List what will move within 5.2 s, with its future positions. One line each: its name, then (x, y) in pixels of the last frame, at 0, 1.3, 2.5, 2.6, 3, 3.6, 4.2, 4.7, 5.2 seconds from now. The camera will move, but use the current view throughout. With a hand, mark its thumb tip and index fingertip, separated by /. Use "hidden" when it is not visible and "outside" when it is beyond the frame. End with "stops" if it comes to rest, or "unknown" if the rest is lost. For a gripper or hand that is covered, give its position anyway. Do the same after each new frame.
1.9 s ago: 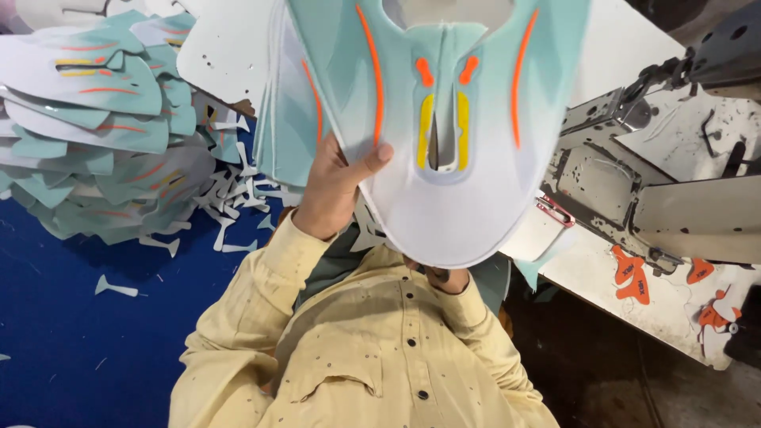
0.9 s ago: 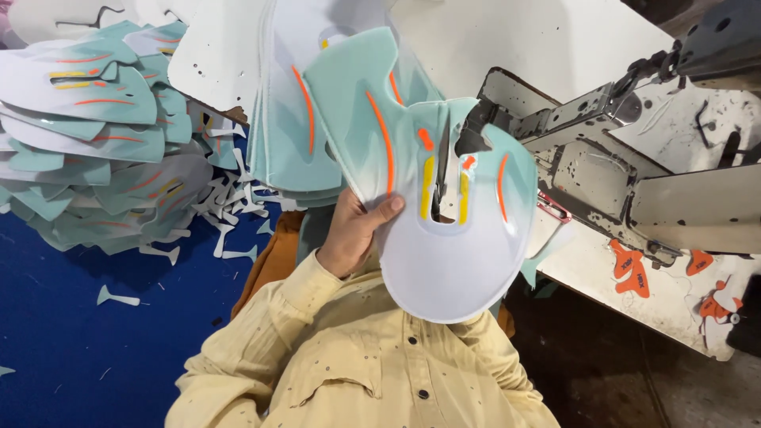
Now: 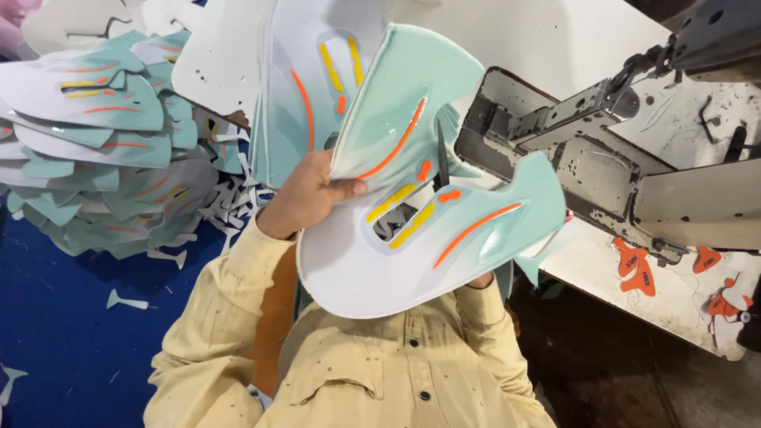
black metal scissors: (444, 172) (426, 193) (427, 188) (426, 186) (431, 192) (423, 207) stops
mint and white shoe upper: (402, 214) (43, 140) stops
mint and white shoe upper: (340, 64) (340, 64) (361, 101) (361, 101) (378, 116) (411, 132) (408, 146) (403, 148) (412, 174)
left hand: (366, 189)/(376, 169) (320, 130)/(252, 84) (349, 175)/(337, 149) (349, 174)/(339, 148) (360, 183)/(357, 165) (350, 160)/(345, 124) (354, 165)/(351, 129) (359, 135)/(348, 94) (367, 162)/(362, 116)
right hand: (430, 229)/(424, 217) (410, 229)/(415, 240) (406, 251)/(400, 234) (407, 251)/(401, 233) (416, 254)/(414, 233) (419, 258)/(404, 241) (408, 251)/(409, 254) (405, 251)/(402, 260) (402, 247)/(405, 250)

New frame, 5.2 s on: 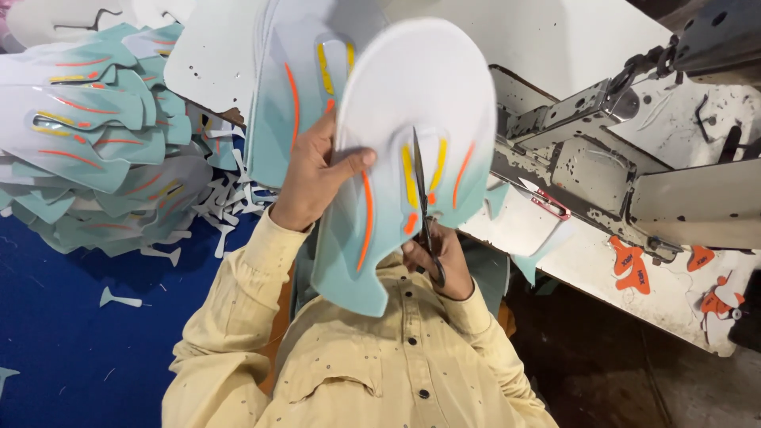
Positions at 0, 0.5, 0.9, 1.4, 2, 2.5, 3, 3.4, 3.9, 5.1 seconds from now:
black metal scissors: (423, 204) (440, 173) (438, 157) (434, 157) (429, 164) (426, 172) (425, 157) (423, 151) (441, 173) (436, 161)
mint and white shoe upper: (424, 169) (437, 189) (453, 182) (455, 175) (457, 172) (459, 172) (434, 140) (425, 136) (442, 185) (399, 209)
left hand: (377, 155)/(373, 109) (387, 152)/(394, 118) (380, 169)/(382, 142) (376, 161)/(374, 119) (370, 168)/(367, 130) (379, 171)/(379, 142) (384, 163)/(388, 144) (377, 151)/(379, 126) (398, 181)/(401, 156) (373, 174)/(380, 145)
right hand: (407, 243)/(409, 246) (422, 245)/(418, 223) (422, 237)/(422, 211) (415, 237)/(411, 223) (415, 243)/(409, 237) (436, 227)/(426, 206) (428, 232)/(421, 211) (442, 243)/(437, 224) (438, 248)/(435, 228) (434, 245)/(435, 224)

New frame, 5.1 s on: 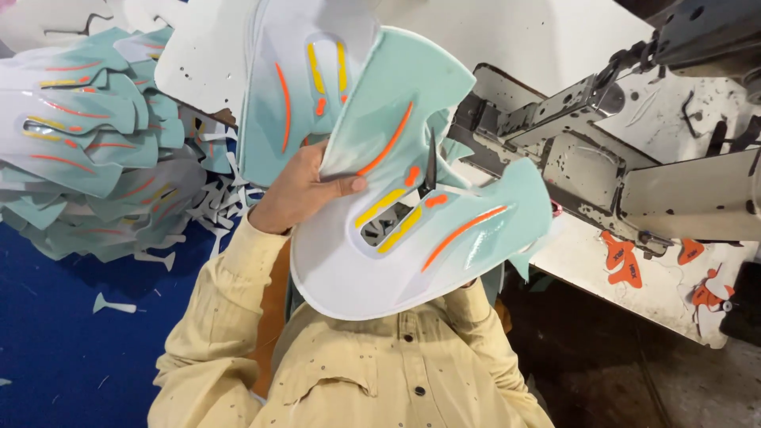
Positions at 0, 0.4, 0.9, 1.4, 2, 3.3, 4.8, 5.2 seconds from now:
black metal scissors: (429, 172) (426, 179) (409, 248) (400, 200) (419, 208) (416, 189) (418, 203) (421, 210)
mint and white shoe upper: (390, 219) (389, 225) (312, 161) (87, 93) stops
mint and white shoe upper: (328, 67) (328, 67) (328, 67) (328, 67) (267, 104) (341, 124) (373, 125) (390, 142)
left hand: (366, 185)/(373, 157) (368, 197)/(374, 169) (255, 163)/(238, 136) (306, 136)/(236, 107) (279, 154)/(265, 120) (336, 176)/(336, 159) (347, 163)/(339, 141) (351, 161)/(348, 142)
right hand: (428, 255)/(429, 235) (406, 240)/(409, 217) (390, 243)/(397, 228) (388, 239)/(395, 249) (403, 245)/(402, 244) (403, 258)/(398, 244) (408, 250)/(405, 252) (415, 253)/(418, 259)

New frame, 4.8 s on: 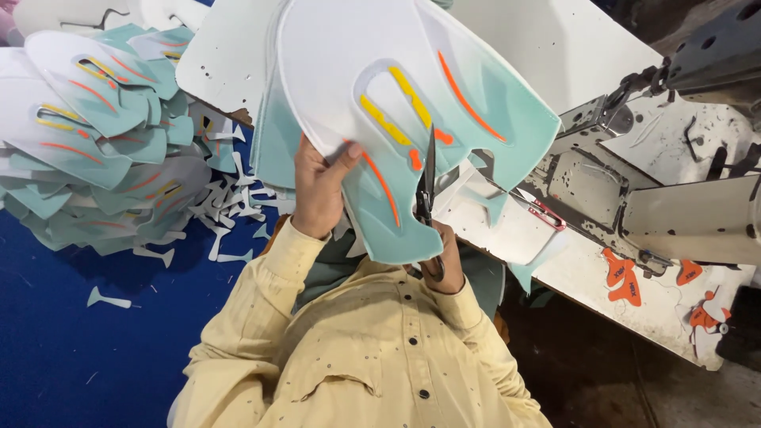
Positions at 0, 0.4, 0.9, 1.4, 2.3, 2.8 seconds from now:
black metal scissors: (427, 196) (430, 203) (424, 205) (419, 205) (424, 205) (437, 152)
mint and white shoe upper: (397, 109) (413, 128) (416, 140) (414, 154) (424, 189) (448, 175)
left hand: (360, 152)/(352, 130) (363, 150)/(361, 131) (366, 157)/(364, 131) (365, 155)/(366, 128) (383, 170)/(384, 134) (382, 164)/(375, 119)
right hand: (415, 243)/(411, 245) (423, 245)/(425, 252) (414, 247)/(418, 257) (405, 241)/(415, 257) (412, 251)/(409, 248) (418, 235)/(424, 207)

